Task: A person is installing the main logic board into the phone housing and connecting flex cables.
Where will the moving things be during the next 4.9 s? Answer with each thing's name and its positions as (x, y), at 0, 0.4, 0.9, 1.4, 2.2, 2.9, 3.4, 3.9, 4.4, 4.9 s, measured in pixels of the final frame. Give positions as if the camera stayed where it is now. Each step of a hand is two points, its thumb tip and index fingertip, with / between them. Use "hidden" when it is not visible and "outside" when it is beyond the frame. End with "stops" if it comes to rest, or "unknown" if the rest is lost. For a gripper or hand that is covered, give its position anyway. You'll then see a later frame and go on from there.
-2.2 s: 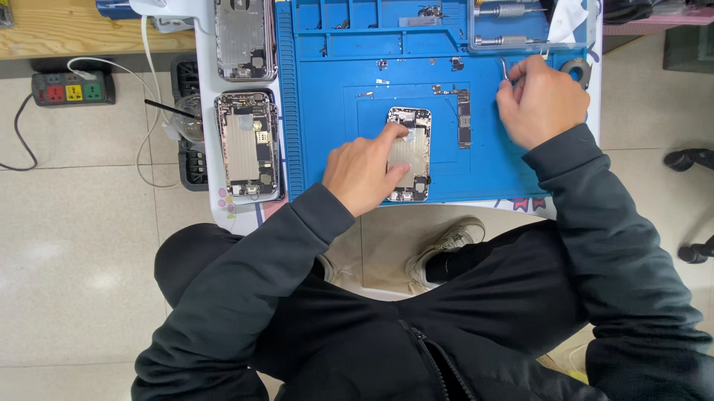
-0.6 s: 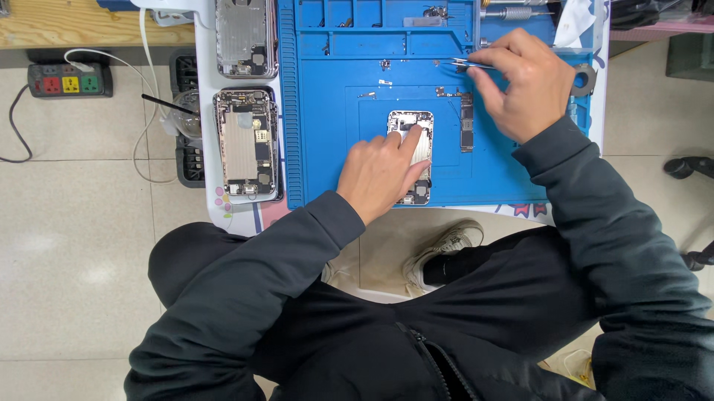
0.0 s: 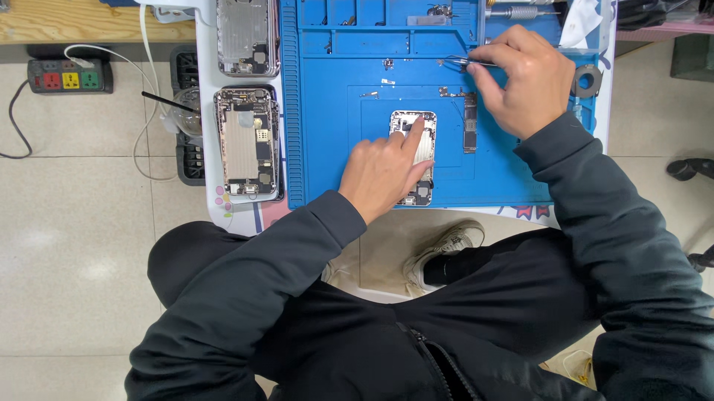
curved metal tweezers: (480, 63) (479, 64) (480, 64) (479, 76) (457, 120) stops
left hand: (432, 162)/(420, 118) (431, 158)/(421, 115) (430, 155)/(420, 117) (431, 157)/(421, 117) (423, 158)/(417, 122) (419, 149)/(415, 117) stops
right hand: (470, 61)/(475, 52) (469, 62)/(473, 54) (472, 63)/(474, 57) (472, 74)/(476, 70) (452, 121)/(460, 121) (451, 125)/(458, 127) (453, 115)/(456, 114) (452, 116)/(452, 112) stops

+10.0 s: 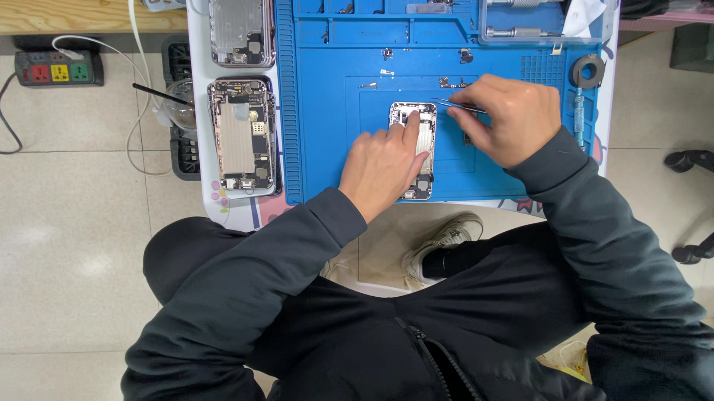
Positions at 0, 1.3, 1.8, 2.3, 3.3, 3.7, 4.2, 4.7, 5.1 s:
curved metal tweezers: (466, 107) (535, 97) (521, 101) (494, 92) (547, 135) (558, 101) (517, 95) (531, 97) (545, 98)
phone logic board: (467, 115) (467, 115) (467, 115) (467, 115) (467, 115) (467, 115) (491, 107) (487, 104) (493, 103)
right hand: (454, 103)/(455, 100) (526, 106)/(540, 102) (521, 110)/(522, 97) (497, 104)/(500, 88) (536, 125)/(537, 127) (533, 87)/(535, 76) (490, 121)/(498, 77) (490, 116)/(497, 71) (489, 114)/(504, 78)

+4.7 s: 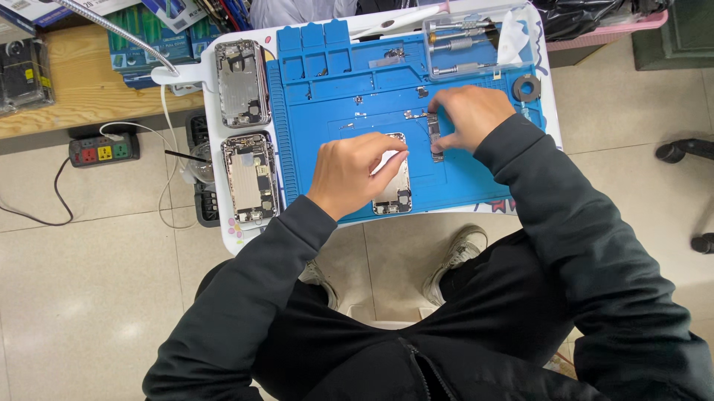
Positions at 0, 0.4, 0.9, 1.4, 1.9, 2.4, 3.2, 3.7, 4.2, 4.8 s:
curved metal tweezers: (456, 124) (461, 125) (467, 125) (463, 120) (461, 117) (454, 96) (420, 130) stops
phone logic board: (435, 134) (435, 136) (403, 156) (354, 179) (364, 176) (377, 161) (367, 162) (365, 159) (370, 167) (363, 163)
left hand: (399, 149)/(406, 149) (382, 126)/(370, 131) (381, 140)/(394, 139) (384, 155)/(391, 148) (395, 162)/(385, 140) (405, 161)/(394, 138) (401, 155)/(390, 133) (404, 154)/(394, 131) (410, 158)/(408, 140) (403, 153)/(404, 140)
right hand: (438, 142)/(437, 108) (436, 141)/(439, 113) (423, 124)/(428, 106) (402, 130)/(397, 109) (464, 123)/(469, 108) (454, 101)/(451, 93) (419, 134)/(414, 133) stops

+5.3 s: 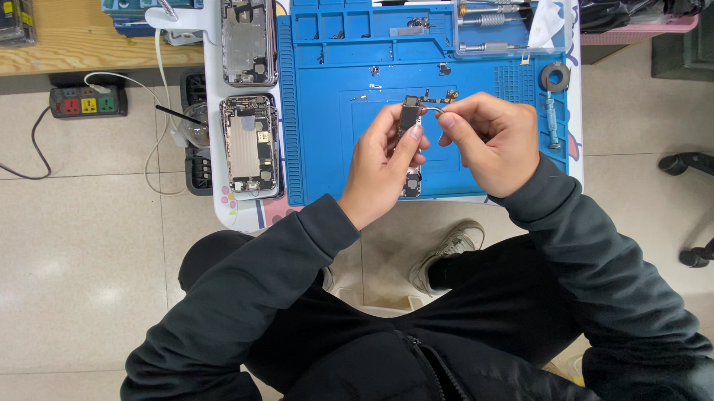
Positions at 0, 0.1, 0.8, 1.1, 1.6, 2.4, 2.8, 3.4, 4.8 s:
curved metal tweezers: (447, 115) (447, 114) (456, 131) (456, 132) (454, 134) (425, 124) stops
phone logic board: (407, 123) (403, 121) (401, 127) (399, 127) (395, 128) (389, 125) (391, 128) (394, 129) (397, 127)
left hand: (417, 129)/(424, 114) (412, 126)/(420, 110) (411, 128)/(422, 118) (410, 126)/(422, 121) (407, 123)/(419, 126) (397, 124)/(413, 134) (399, 128)/(413, 140) (406, 129)/(417, 139) (406, 132)/(420, 125)
right hand: (448, 113)/(440, 121) (446, 115)/(439, 121) (442, 122)/(438, 121) (442, 121)/(441, 121) (437, 124)/(440, 124) (428, 129)/(423, 124) (427, 129)/(425, 128) stops

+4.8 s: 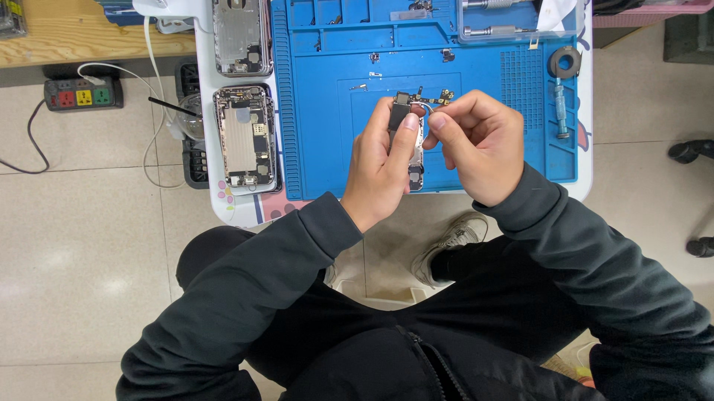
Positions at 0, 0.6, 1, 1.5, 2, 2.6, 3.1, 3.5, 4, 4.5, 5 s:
left hand: (407, 124)/(422, 116) (407, 119)/(422, 122) (406, 120)/(421, 123) (399, 119)/(417, 125) (401, 121)/(418, 128) (403, 117)/(418, 129) (398, 113)/(411, 128) (398, 115)/(411, 131) (400, 116)/(413, 132) (402, 116)/(414, 134) (406, 119)/(419, 133)

